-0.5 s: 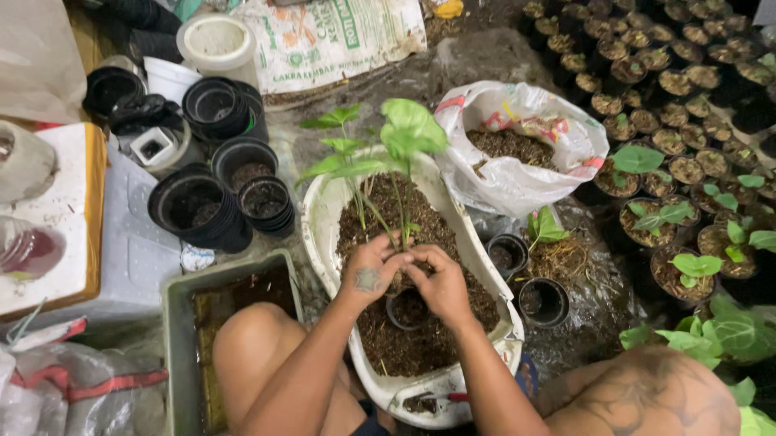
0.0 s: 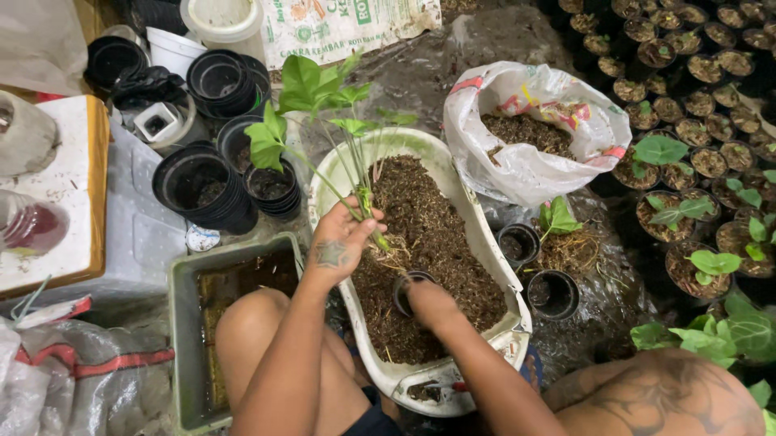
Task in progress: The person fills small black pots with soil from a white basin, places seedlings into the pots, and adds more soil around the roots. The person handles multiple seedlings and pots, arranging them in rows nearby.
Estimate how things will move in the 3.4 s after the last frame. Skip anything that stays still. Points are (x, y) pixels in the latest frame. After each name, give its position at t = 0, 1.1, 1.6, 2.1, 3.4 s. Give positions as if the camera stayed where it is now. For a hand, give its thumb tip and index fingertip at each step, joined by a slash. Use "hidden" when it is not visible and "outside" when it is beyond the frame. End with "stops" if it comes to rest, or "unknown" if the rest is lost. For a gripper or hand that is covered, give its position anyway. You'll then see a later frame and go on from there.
green leafy seedling with roots: (337, 163) (326, 175) (373, 175) (403, 214) (408, 238)
left hand: (372, 222)/(373, 202) (364, 228)/(360, 210) (400, 235)/(397, 215) (421, 271)/(419, 256) (414, 279)/(403, 263)
right hand: (422, 303)/(418, 302) (416, 290)/(411, 282) (460, 271)/(467, 260) (455, 275)/(459, 265) (440, 311)/(451, 274)

